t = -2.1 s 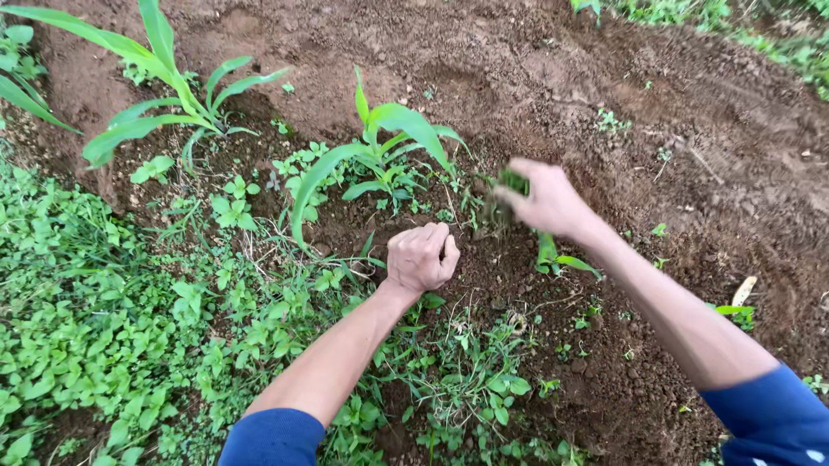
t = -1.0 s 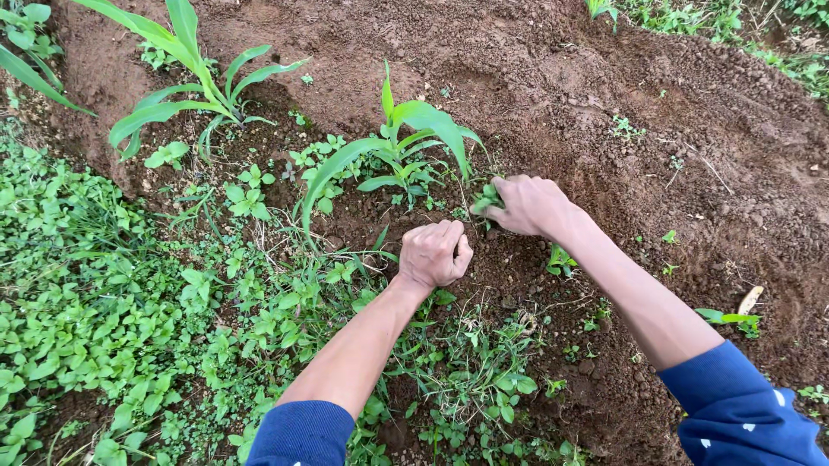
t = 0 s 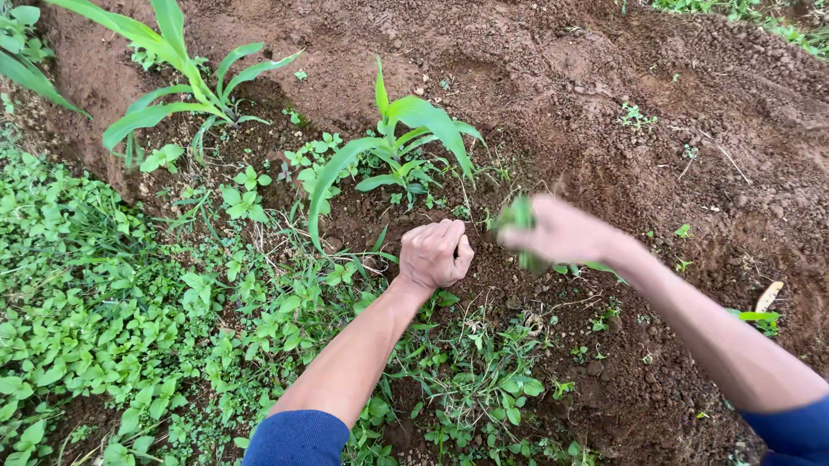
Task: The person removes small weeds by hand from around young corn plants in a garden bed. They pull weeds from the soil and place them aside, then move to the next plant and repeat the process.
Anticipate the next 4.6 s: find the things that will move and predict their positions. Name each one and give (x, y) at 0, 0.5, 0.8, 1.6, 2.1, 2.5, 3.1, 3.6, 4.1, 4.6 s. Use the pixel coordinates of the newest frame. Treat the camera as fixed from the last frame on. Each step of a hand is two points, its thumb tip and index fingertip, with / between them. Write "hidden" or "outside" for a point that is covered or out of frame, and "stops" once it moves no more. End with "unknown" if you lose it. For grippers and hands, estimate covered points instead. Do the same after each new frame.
small broadleaf weed clump: (518, 220) (451, 375) stops
left hand: (465, 239)/(456, 245) (463, 240)/(456, 245) (466, 240)/(457, 244) (468, 236)/(457, 243) (530, 267)/(535, 245) (534, 273)/(533, 261) (499, 242)/(499, 243) (512, 287)/(509, 263) (502, 276)/(500, 260) (511, 247)/(512, 253)
right hand: (500, 237)/(497, 238) (539, 233)/(567, 214) (536, 215)/(548, 211) (498, 223)/(490, 222) (573, 330)/(569, 316) (574, 349)/(561, 344) (594, 342)/(589, 344) (603, 267)/(588, 246) (617, 254)/(598, 249) (604, 244)/(593, 236)

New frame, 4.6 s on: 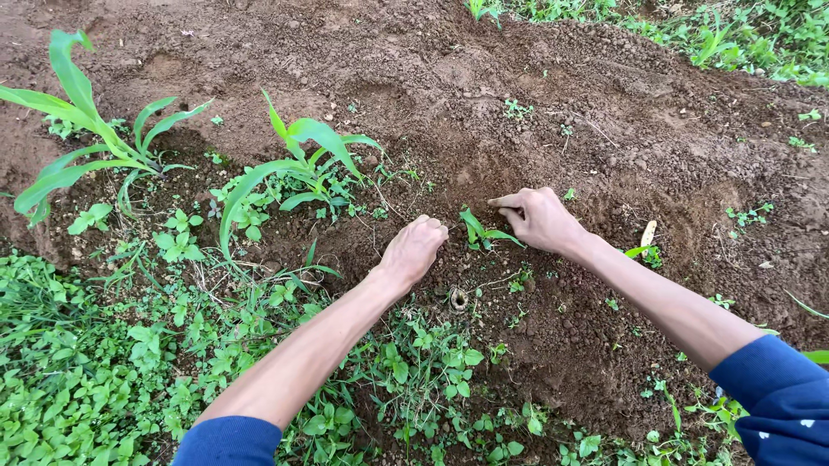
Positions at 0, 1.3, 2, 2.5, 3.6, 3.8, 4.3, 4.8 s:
left hand: (434, 241)/(437, 246) (447, 240)/(438, 246) (459, 261)/(457, 240) (460, 253)/(454, 245) (456, 243)/(457, 238) (469, 260)/(458, 230) (473, 263)/(460, 229) (466, 260)/(458, 231)
right hand: (503, 220)/(493, 215) (502, 239)/(492, 234) (490, 244)/(484, 236) (500, 238)/(508, 237) (508, 228)/(510, 232) (504, 249)/(498, 231) (505, 241)/(504, 242) (513, 273)/(510, 273)

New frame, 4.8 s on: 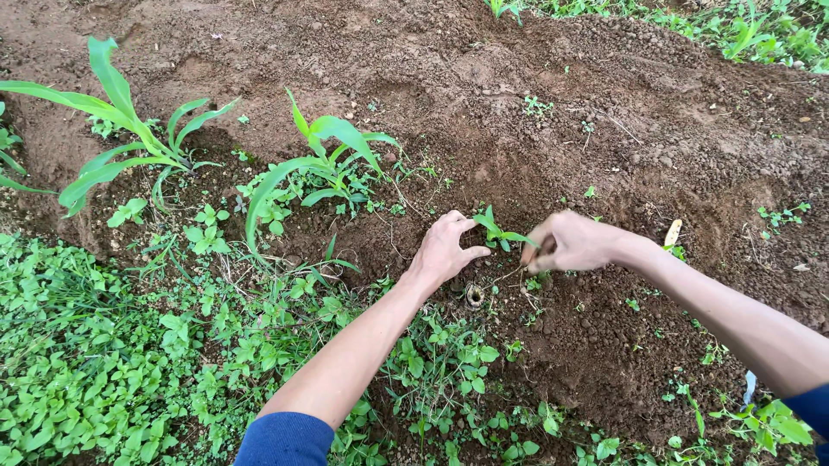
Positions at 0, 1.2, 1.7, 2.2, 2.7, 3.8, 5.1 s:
pale green leafy weed cluster: (268, 203) (268, 203) (268, 203) (268, 203) (221, 210) hidden hidden
left hand: (484, 258)/(476, 229) (478, 243)/(477, 245) (469, 273)/(462, 240) (403, 218)/(390, 231) (278, 206)/(273, 199) (313, 218)/(313, 228) (252, 239)/(250, 254)
right hand: (532, 270)/(528, 271) (514, 234)/(513, 234) (508, 218)/(497, 204) (514, 224)/(505, 193) (438, 238)/(435, 226) (309, 272)/(322, 276) (315, 225)/(323, 228)

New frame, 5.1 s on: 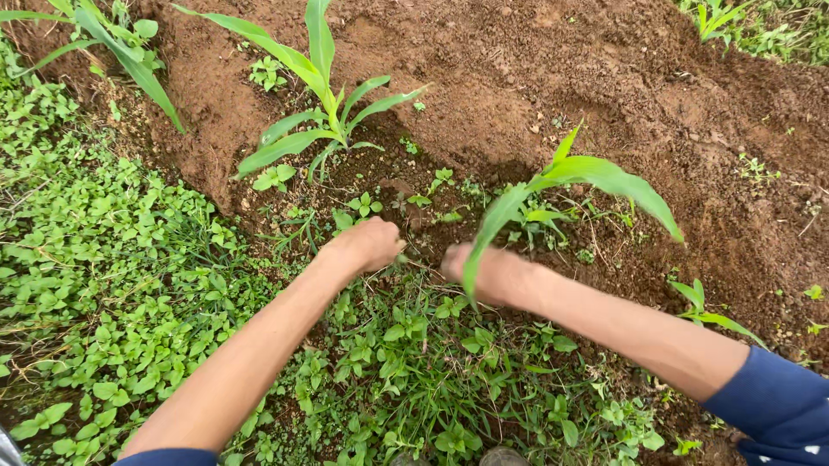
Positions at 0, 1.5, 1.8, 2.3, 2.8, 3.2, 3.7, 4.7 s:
left hand: (401, 249)/(391, 263) (491, 208)/(490, 216) (469, 212)/(464, 216) (462, 241)/(451, 240) (443, 208)/(448, 196) (438, 204)/(439, 209) (419, 254)/(424, 248) (448, 214)/(409, 189)
right hand: (472, 251)/(474, 253) (552, 211)/(536, 204) (594, 218)/(569, 213) (558, 255)/(552, 249) (559, 235)/(555, 229) (553, 236)/(549, 233) (557, 278)/(551, 279) (532, 244)/(525, 244)

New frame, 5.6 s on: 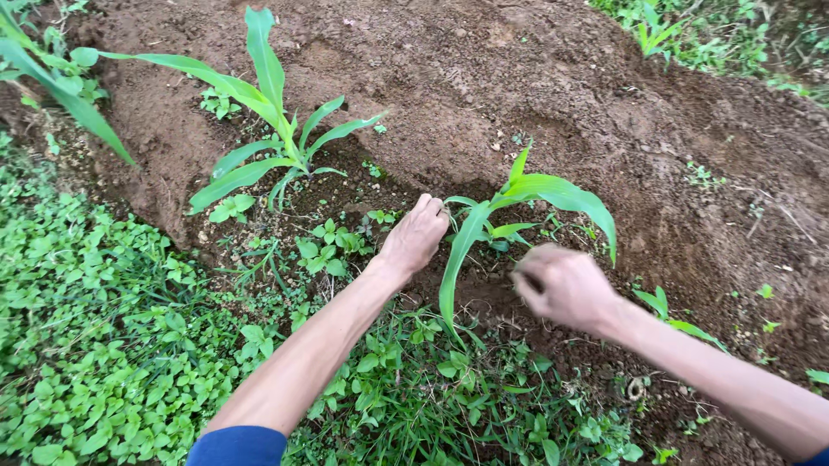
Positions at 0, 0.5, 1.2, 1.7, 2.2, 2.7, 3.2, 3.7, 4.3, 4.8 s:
left hand: (430, 235)/(438, 223) (400, 220)/(390, 222) (405, 240)/(403, 209) (427, 249)/(424, 234) (467, 276)/(464, 260) (466, 278)/(462, 264) (452, 237)/(459, 222) (475, 191)/(471, 156) (443, 227)/(453, 211) (462, 251)/(458, 233)
right hand: (517, 278)/(522, 277) (538, 229)/(543, 213) (547, 307)/(530, 306) (543, 236)/(572, 247) (522, 278)/(522, 267) (527, 293)/(519, 301) (525, 240)/(530, 248) (483, 192)/(479, 153) (534, 211)/(514, 204) (532, 229)/(505, 208)

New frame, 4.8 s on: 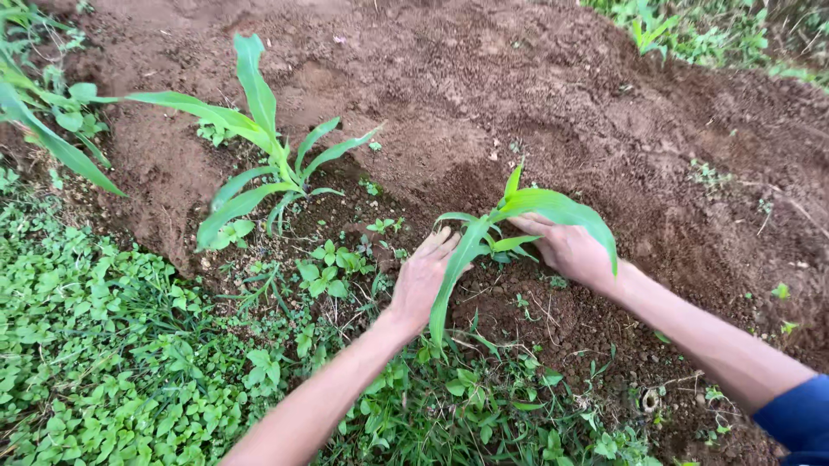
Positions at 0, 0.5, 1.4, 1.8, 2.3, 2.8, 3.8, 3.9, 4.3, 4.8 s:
left hand: (468, 264)/(463, 246) (458, 258)/(461, 261) (480, 264)/(472, 262) (477, 259)/(467, 257) (480, 258)/(480, 246) (483, 247)/(472, 204) (508, 277)/(487, 241) (505, 274)/(482, 239) (503, 316)/(494, 272) (492, 302)/(491, 286)
right hand: (538, 239)/(510, 218) (537, 242)/(522, 222) (524, 222)/(509, 202) (529, 233)/(521, 217) (517, 237)/(498, 227) (526, 225)/(515, 217) (516, 262)/(499, 256) (526, 263)/(497, 241) (564, 249)/(543, 237) (530, 238)/(518, 223)

